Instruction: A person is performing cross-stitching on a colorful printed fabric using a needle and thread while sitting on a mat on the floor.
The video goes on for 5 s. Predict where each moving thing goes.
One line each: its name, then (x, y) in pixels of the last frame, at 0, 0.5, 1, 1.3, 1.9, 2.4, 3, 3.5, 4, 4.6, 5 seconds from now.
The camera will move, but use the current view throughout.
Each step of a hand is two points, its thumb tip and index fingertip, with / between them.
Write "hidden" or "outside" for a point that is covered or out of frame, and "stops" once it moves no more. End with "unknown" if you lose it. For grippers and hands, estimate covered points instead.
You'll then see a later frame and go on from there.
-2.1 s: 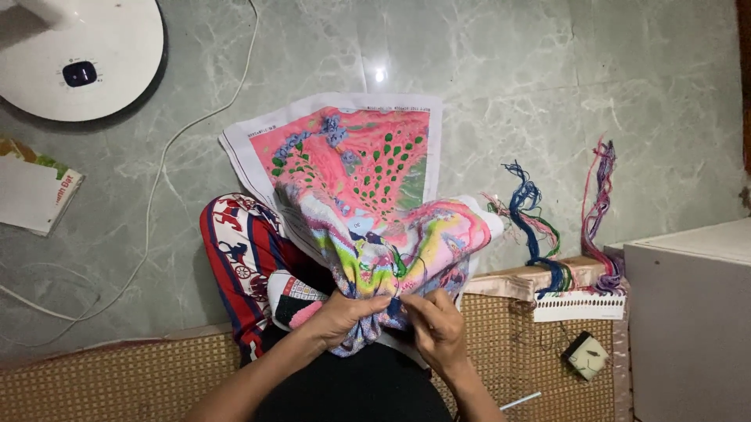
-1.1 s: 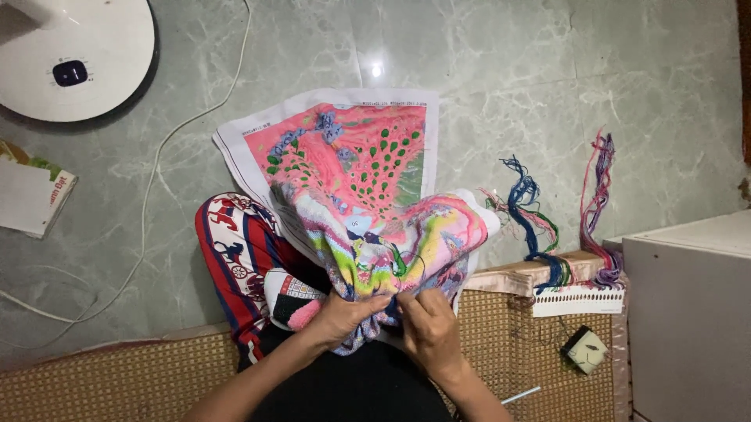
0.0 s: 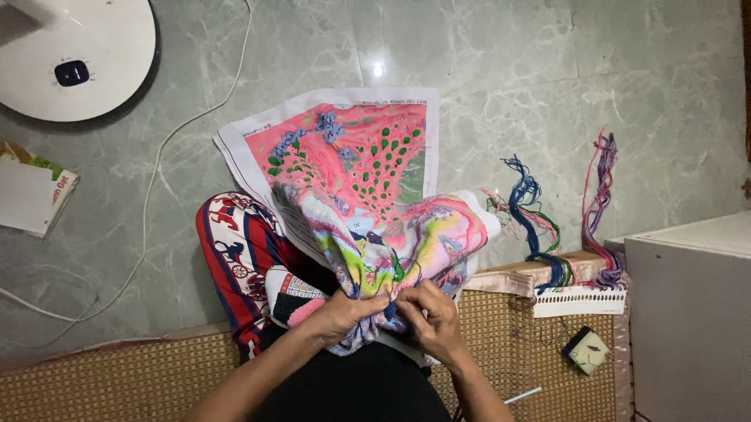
needle with dark blue thread: (394, 298) (397, 298) (385, 303) (394, 331) (469, 367) (398, 298) (395, 298) stops
right hand: (400, 305)/(398, 304) (404, 302)/(402, 300) (381, 316)/(387, 304) (401, 345)/(402, 345) (484, 391)/(486, 403) (403, 312)/(399, 298) (403, 310)/(397, 299) (405, 308)/(400, 299) (398, 307)/(395, 303) stops

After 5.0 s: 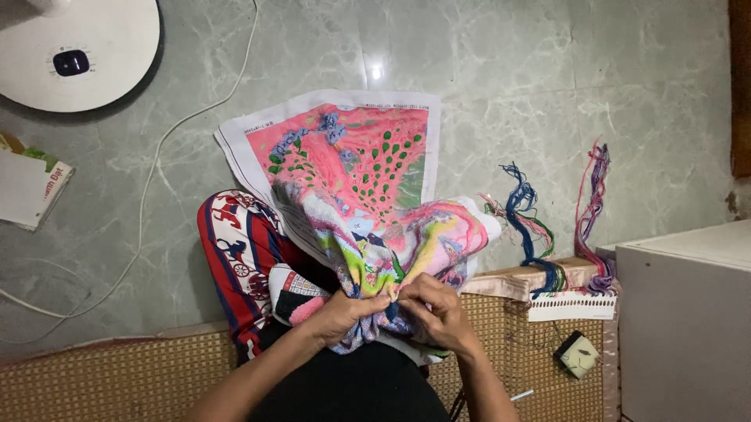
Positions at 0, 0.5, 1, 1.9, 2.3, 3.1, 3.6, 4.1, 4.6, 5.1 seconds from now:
needle with dark blue thread: (395, 298) (394, 301) (396, 302) (426, 253) (569, 250) (401, 296) stops
right hand: (400, 304)/(398, 301) (400, 306)/(398, 302) (402, 304)/(401, 303) (430, 257)/(428, 255) (632, 246)/(630, 231) (407, 309)/(403, 296) (404, 307)/(401, 296) (407, 306)/(403, 294) (408, 303)/(404, 295) (403, 304)/(398, 298)

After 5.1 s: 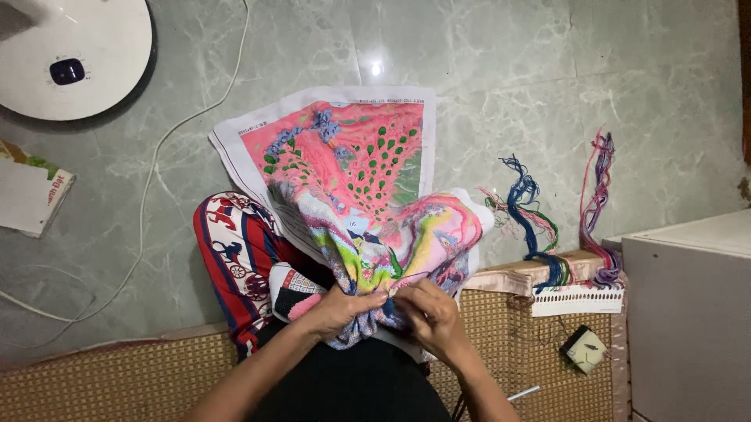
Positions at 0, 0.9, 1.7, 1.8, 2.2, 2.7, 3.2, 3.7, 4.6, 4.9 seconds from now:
needle with dark blue thread: (392, 297) (392, 299) (422, 298) (416, 299) (398, 295) (398, 296) (396, 299) (387, 320) (429, 312) (401, 294)
right hand: (399, 303)/(394, 298) (397, 304)/(396, 303) (427, 304)/(424, 300) (420, 306)/(419, 301) (400, 301)/(401, 295) (400, 301)/(399, 297) (395, 301)/(396, 294) (398, 329)/(400, 331) (432, 320)/(428, 319) (409, 304)/(403, 292)

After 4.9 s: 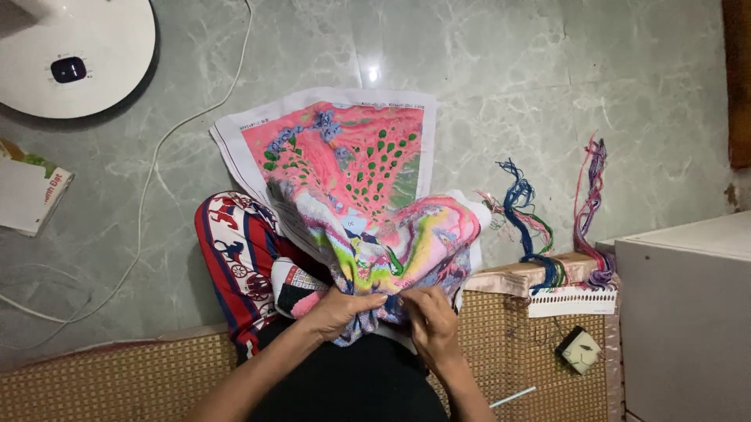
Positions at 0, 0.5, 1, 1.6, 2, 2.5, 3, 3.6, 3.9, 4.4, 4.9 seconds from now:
needle with dark blue thread: (399, 294) (397, 292) (394, 292) (396, 292) (396, 294) (398, 292) (384, 298) (501, 236) (436, 278) (396, 296) (396, 295)
right hand: (407, 304)/(401, 292) (407, 307)/(397, 292) (406, 304)/(399, 290) (405, 301)/(400, 292) (405, 302)/(396, 294) (404, 301)/(402, 289) (382, 311)/(387, 292) (559, 264)/(553, 259) (445, 288)/(440, 287) (403, 309)/(398, 294) (404, 307)/(398, 295)

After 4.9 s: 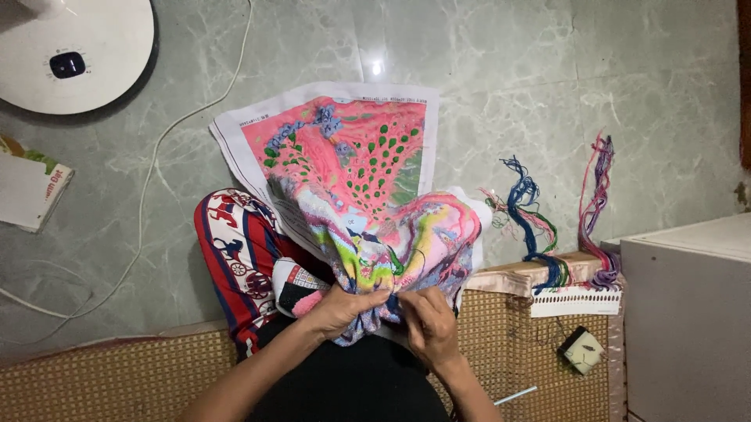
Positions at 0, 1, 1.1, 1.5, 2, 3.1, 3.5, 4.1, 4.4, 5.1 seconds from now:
needle with dark blue thread: (397, 293) (399, 292) (398, 293) (396, 295) (397, 296) (398, 291) (396, 291) (395, 292) (384, 295) (405, 379)
right hand: (404, 306)/(398, 293) (405, 301)/(401, 293) (404, 301)/(400, 293) (401, 302)/(396, 296) (402, 302)/(399, 300) (404, 298)/(402, 292) (403, 299)/(397, 294) (399, 294)/(400, 292) (383, 302)/(387, 290) (432, 405)/(432, 404)

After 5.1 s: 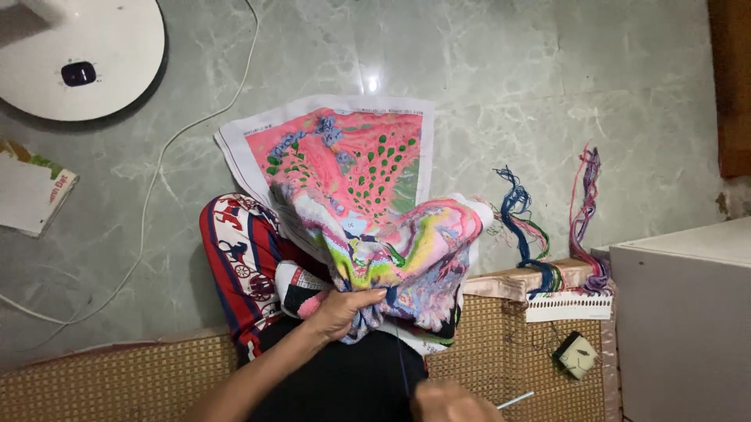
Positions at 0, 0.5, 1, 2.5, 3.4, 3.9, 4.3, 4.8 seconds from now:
needle with dark blue thread: (406, 381) (423, 336) (400, 296) (401, 294) (408, 296) (388, 303) (392, 289) (465, 260)
left hand: (379, 298)/(386, 285) (385, 306)/(390, 297) (384, 303)/(391, 289) (387, 302)/(388, 285) (388, 304)/(393, 276) (391, 317)/(398, 286) (397, 314)/(397, 286) (396, 306)/(390, 287)
right hand: (433, 406)/(433, 405) (416, 340)/(409, 343) (409, 308)/(403, 293) (408, 300)/(403, 294) (410, 302)/(408, 301) (391, 311)/(391, 299) (396, 292)/(395, 290) (490, 268)/(489, 264)

